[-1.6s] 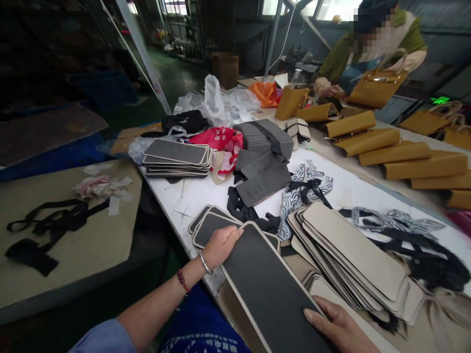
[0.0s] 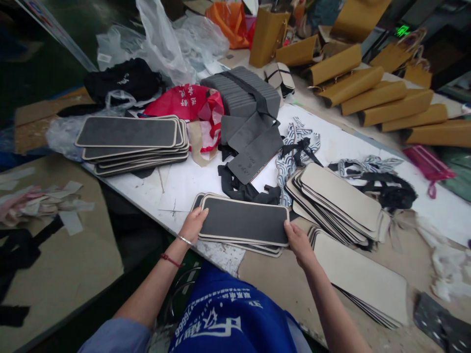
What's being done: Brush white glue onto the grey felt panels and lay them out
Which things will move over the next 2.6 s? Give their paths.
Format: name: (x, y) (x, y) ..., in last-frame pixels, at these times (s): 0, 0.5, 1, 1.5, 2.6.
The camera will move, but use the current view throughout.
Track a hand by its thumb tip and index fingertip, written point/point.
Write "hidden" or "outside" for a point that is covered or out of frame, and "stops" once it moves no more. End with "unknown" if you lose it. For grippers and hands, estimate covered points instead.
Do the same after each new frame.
left hand: (212, 208)/(211, 211) (210, 207)/(209, 208) (207, 205)/(209, 207) (201, 206)/(208, 208) (231, 243)/(228, 211)

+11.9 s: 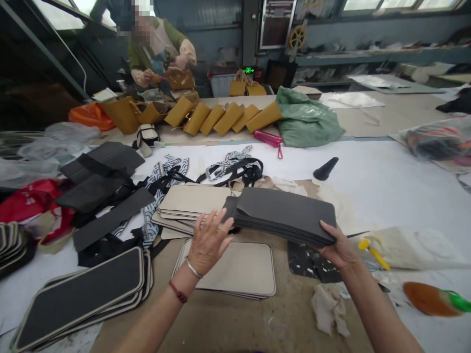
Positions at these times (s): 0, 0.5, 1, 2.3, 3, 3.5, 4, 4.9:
stack of grey felt panels: (283, 215) (283, 218) (283, 218) (280, 216) (262, 204) (295, 232) (252, 284) (243, 279)
stack of beige panels: (230, 268) (228, 267) (228, 269) (194, 201) stops
left hand: (228, 236)/(230, 222) (190, 260)/(179, 254) (193, 258)/(185, 260) (173, 202)/(163, 198) unknown
right hand: (316, 224)/(311, 221) (286, 243)/(291, 239) (253, 261)/(262, 263) (267, 207)/(275, 204) unknown

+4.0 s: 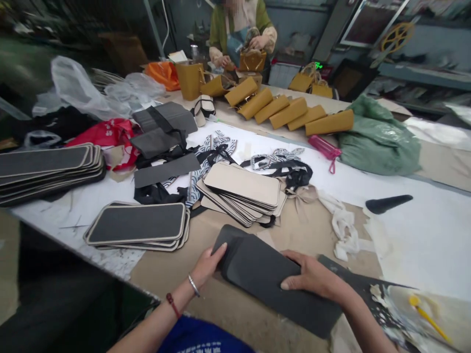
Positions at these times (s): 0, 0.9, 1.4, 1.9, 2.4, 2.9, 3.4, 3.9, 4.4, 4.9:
stack of grey felt panels: (276, 281) (263, 271) (257, 267) (268, 269) (272, 271) stops
yellow glue brush: (427, 318) (435, 321) (458, 328) (355, 295) (258, 264) (354, 316) (345, 339) (288, 309) (284, 309) (282, 308)
right hand: (285, 283)/(277, 261) (436, 332)/(441, 327) outside/(462, 334) unknown

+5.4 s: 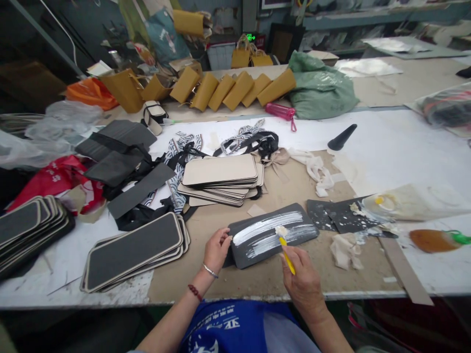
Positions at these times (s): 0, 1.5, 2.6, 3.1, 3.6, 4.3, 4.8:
yellow glue brush: (286, 251) (285, 250) (339, 218) (295, 265) (286, 272) (259, 238) (276, 252)
left hand: (230, 237)/(230, 231) (235, 240)/(237, 244) (235, 243)/(238, 240) (232, 244)/(236, 242) stops
right hand: (282, 258)/(280, 246) (280, 256)/(278, 246) (345, 214)/(339, 217) (297, 268)/(292, 261) (286, 274)/(283, 270) (265, 237)/(265, 235) (274, 254)/(273, 251)

